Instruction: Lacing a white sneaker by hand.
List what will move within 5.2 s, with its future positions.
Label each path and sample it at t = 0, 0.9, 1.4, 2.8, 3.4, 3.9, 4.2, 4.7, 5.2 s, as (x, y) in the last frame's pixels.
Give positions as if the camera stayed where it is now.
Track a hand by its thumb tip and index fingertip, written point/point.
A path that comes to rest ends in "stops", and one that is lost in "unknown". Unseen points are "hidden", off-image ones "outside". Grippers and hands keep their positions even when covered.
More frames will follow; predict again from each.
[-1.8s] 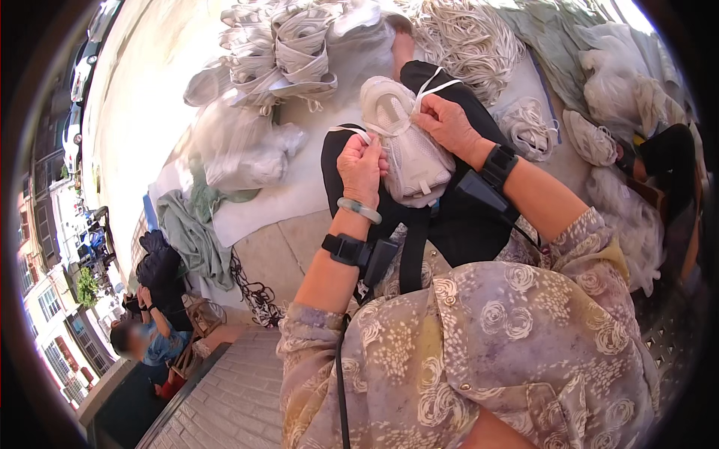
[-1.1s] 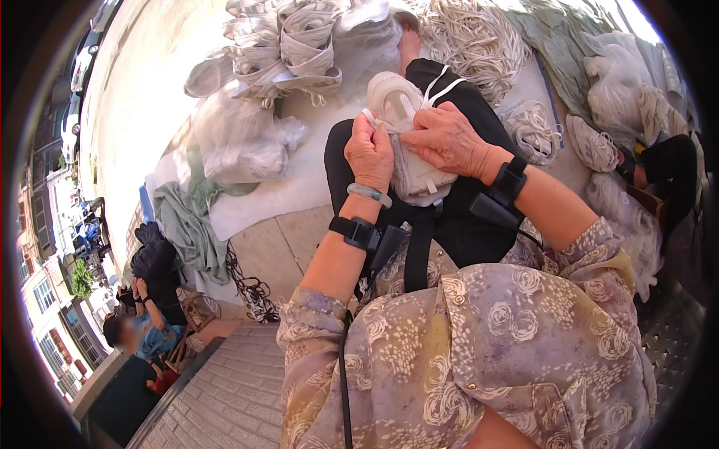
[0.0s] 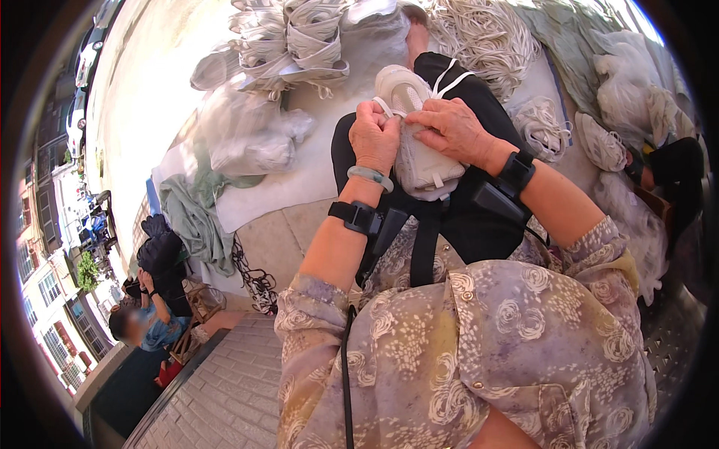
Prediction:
white shoelace: (425, 103) (427, 102) (427, 98) (437, 107) (420, 128) (408, 125) (435, 119) (429, 128) (411, 132)
left hand: (394, 114)/(385, 110) (400, 140)/(391, 131) (399, 140)/(393, 132) (400, 147)/(407, 141) (406, 142)/(398, 137) (409, 129)/(409, 110) (417, 133)/(405, 124) (410, 132)/(401, 128) (383, 123)/(384, 114)
right hand: (423, 136)/(409, 121) (418, 133)/(405, 124) (412, 129)/(403, 123) (415, 142)/(411, 134) (480, 195)/(494, 192) (404, 122)/(415, 144) (549, 182)/(550, 201) (533, 187)/(536, 171) (470, 181)/(480, 179)

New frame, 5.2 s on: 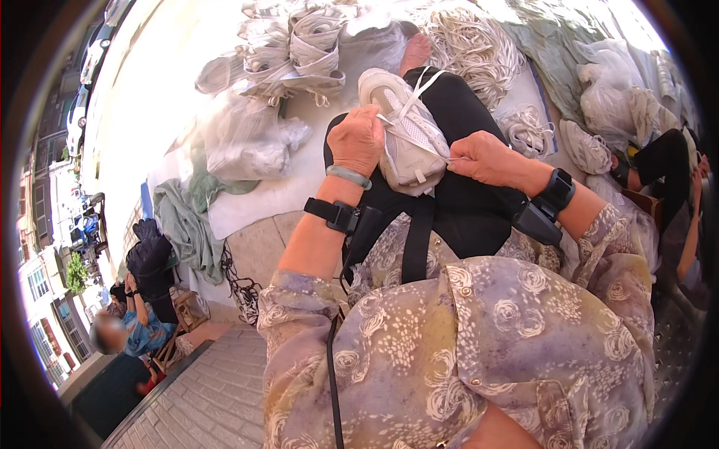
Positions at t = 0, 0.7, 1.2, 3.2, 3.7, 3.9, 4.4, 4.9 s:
white sneaker: (403, 132) (406, 133) (394, 131) (407, 137) (417, 133) (415, 134) (420, 140) (421, 143)
white shoelace: (401, 125) (405, 126) (417, 143) (417, 124) (423, 106) (411, 113) (396, 120) (405, 137)
left hand: (376, 118)/(377, 109) (389, 137)/(382, 124) (407, 118)/(360, 101) (414, 131)/(402, 120) (417, 117)/(415, 106) (403, 154)/(399, 151) (230, 274)/(237, 277) (156, 297)/(173, 297)
right hand: (457, 169)/(467, 169) (537, 234)/(544, 229) (412, 140)/(407, 102) (426, 127)/(420, 127) (424, 119)/(418, 116) (424, 129)/(425, 116) (452, 135)/(437, 122) (432, 123)/(423, 120)

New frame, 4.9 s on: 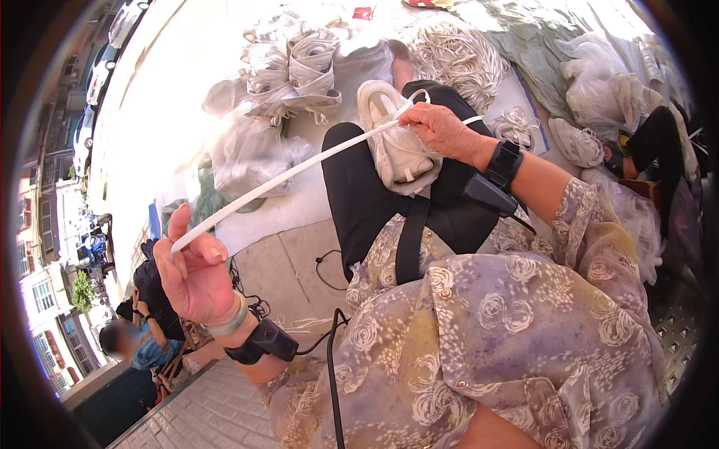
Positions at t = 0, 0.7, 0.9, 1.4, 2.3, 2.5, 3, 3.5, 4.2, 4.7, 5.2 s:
white shoelace: (380, 128) (384, 124) (395, 123) (402, 119) (405, 112) (404, 114) (400, 116) (396, 115) (423, 73) (431, 77) (425, 141)
left hand: (163, 264)/(179, 267) (321, 147)/(334, 156) (375, 142)/(377, 141) (383, 128)/(387, 128) (399, 118)/(399, 117) (400, 121)/(400, 121) (399, 122)/(391, 121) (395, 115)/(386, 115) (469, 92)/(466, 82) (422, 94)/(430, 77) (417, 144)/(407, 143)
right hand: (415, 126)/(407, 124) (431, 134)/(426, 131) (449, 145)/(446, 142) (467, 141)/(467, 139) (408, 113)/(402, 117) (408, 118)/(403, 121) (407, 120)/(404, 122) (400, 115)/(398, 119) unknown

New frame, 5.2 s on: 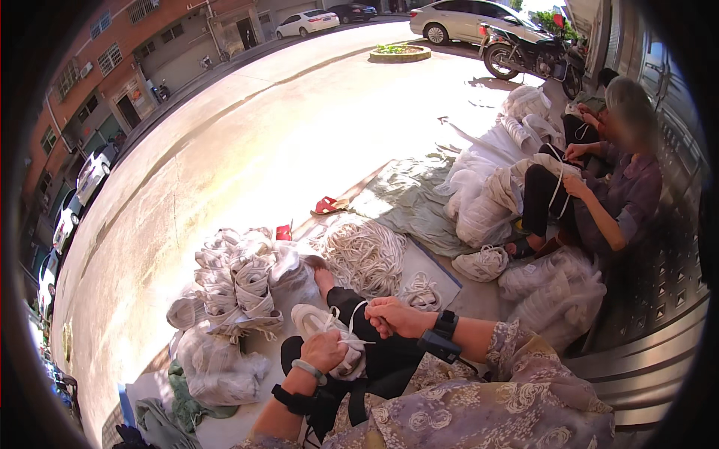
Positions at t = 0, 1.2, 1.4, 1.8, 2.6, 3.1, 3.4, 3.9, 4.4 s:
white shoelace: (347, 337) (364, 320) (363, 321) (363, 321) (314, 317) (332, 286) (340, 288) (367, 323) (337, 327)
left hand: (342, 341)/(337, 341) (376, 331)/(379, 355) (375, 332)/(377, 356) (378, 334)/(378, 358) (317, 322)/(324, 308) (323, 322)/(327, 312) (332, 300)/(338, 294) (383, 352)/(374, 366) (380, 357)/(370, 369)
right hand: (368, 307)/(370, 316) (367, 307)/(353, 317) (366, 308)/(352, 317) (365, 308)/(355, 318) (260, 302)/(248, 277) (307, 186)/(309, 182) (348, 158)/(353, 161) (350, 287)/(358, 287) (331, 327)/(332, 324)

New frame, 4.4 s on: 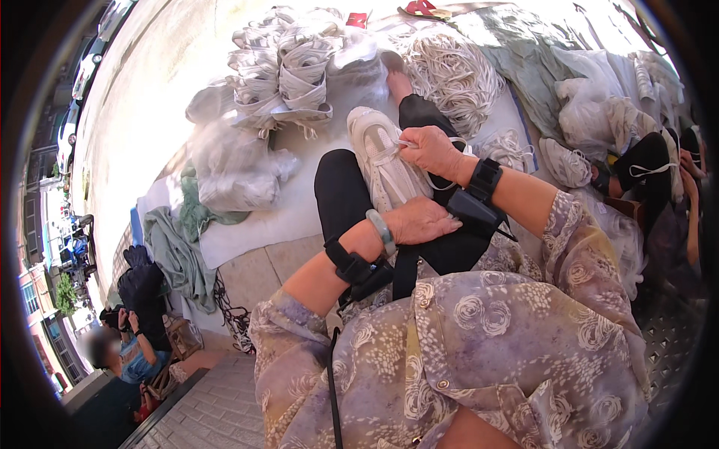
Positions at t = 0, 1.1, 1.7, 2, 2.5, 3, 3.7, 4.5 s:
white shoelace: (413, 157) (431, 176) (401, 185) (405, 190) (420, 182) (430, 180) (392, 166) (404, 164)
left hand: (460, 223)/(436, 229) (451, 206)/(426, 219) (476, 222)/(444, 228) (475, 243)/(440, 249) (497, 250)/(479, 242) (419, 262)/(425, 239) (321, 217)/(320, 205) (245, 293)/(244, 289)
right hand: (403, 151)/(403, 148) (401, 148)/(405, 152) (375, 143)/(386, 131) (380, 142)/(393, 135) (411, 198)/(396, 178) (509, 151)/(507, 144) (458, 156)/(449, 142) (612, 121)/(609, 112)

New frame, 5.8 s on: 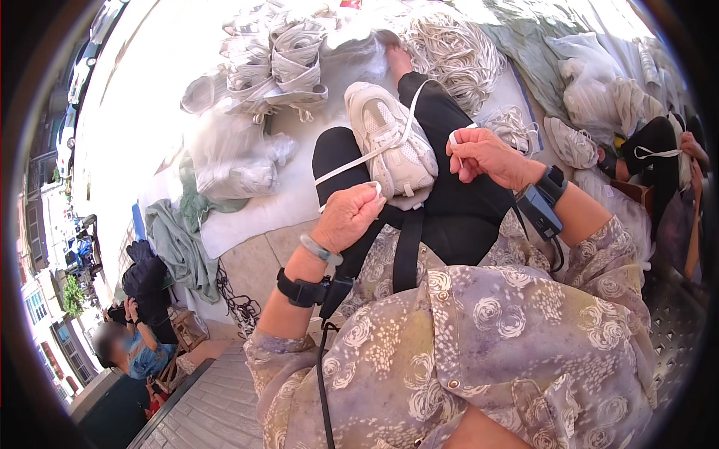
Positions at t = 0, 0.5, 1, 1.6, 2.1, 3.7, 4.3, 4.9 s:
white shoelace: (397, 140) (403, 120) (401, 119) (391, 134) (392, 136) (395, 135) (397, 131) (385, 131)
left hand: (379, 202)/(373, 213) (397, 162)/(393, 155) (397, 162)/(392, 154) (272, 185)/(279, 190) (361, 139)/(356, 142) (372, 150)/(372, 150) (380, 142)/(373, 146) (393, 167)/(375, 149)
right hand: (452, 145)/(454, 154) (418, 123)/(418, 128) (411, 126)/(414, 124) (412, 128)/(422, 122) (418, 145)/(422, 136) (421, 148)/(426, 138) (419, 145)/(425, 135) (392, 157)/(388, 149)

